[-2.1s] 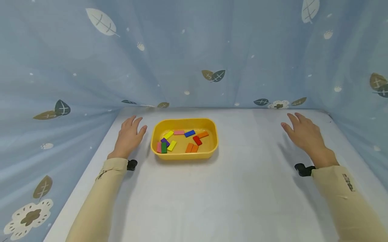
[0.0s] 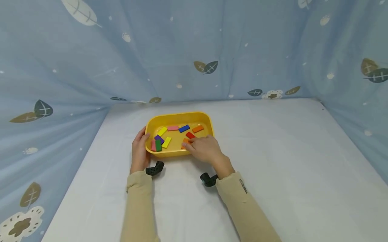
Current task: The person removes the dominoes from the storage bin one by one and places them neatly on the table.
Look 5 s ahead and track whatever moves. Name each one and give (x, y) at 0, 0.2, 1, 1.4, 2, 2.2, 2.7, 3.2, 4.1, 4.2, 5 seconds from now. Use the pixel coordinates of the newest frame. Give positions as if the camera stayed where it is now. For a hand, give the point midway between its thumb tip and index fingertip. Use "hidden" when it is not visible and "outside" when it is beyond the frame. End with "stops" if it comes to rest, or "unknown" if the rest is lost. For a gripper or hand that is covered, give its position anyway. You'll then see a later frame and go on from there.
orange domino: hidden hidden hidden hidden (190, 135) (190, 134) (199, 127) (221, 126) (223, 134) stops
right hand: (185, 146) (184, 148) (186, 147) (188, 147) (188, 135) (188, 135) (198, 126) (221, 122) (224, 132) (224, 133) (223, 127)

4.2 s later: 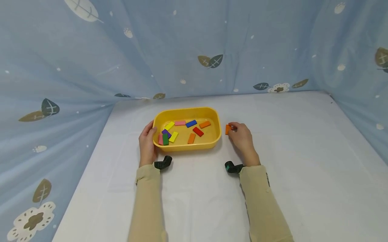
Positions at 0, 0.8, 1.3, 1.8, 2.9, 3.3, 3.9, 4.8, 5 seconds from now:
orange domino: (192, 138) (192, 138) (192, 138) (192, 138) hidden hidden (201, 128) (232, 120) (235, 123)
right hand: (230, 128) (228, 122) (208, 117) (192, 128) (188, 141) (188, 145) (194, 131) (232, 114) (235, 117)

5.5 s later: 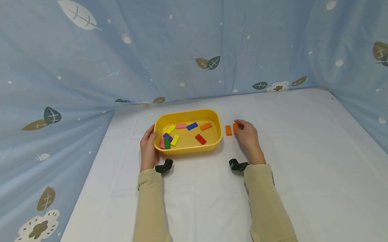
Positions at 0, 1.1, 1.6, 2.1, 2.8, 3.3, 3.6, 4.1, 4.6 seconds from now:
right hand: (236, 125) (234, 129) (234, 128) (235, 120) (206, 119) (193, 136) (193, 144) (198, 148) (197, 151)

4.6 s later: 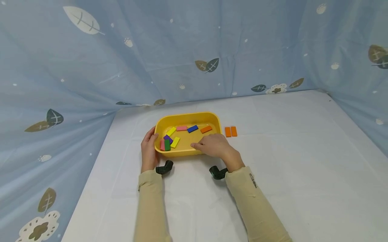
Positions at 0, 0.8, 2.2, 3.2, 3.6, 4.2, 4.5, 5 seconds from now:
red domino: hidden (200, 130) (239, 120) (240, 131) stops
right hand: (197, 151) (197, 130) (239, 116) (243, 127) (242, 130) (241, 131) (241, 130) (240, 124)

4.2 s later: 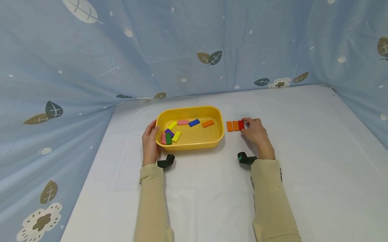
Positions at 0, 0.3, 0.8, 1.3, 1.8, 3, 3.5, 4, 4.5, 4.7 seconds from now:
right hand: (243, 125) (243, 125) (242, 118) (227, 111) (207, 117) (197, 133) stops

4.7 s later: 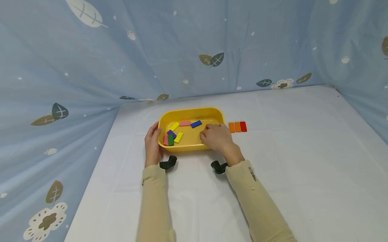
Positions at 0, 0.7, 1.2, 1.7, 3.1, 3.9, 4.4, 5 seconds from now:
orange domino: hidden hidden hidden (206, 138) (232, 112) (250, 119) (250, 125) (250, 125)
right hand: (200, 137) (204, 140) (202, 140) (201, 136) (232, 108) (251, 116) (252, 121) (250, 126)

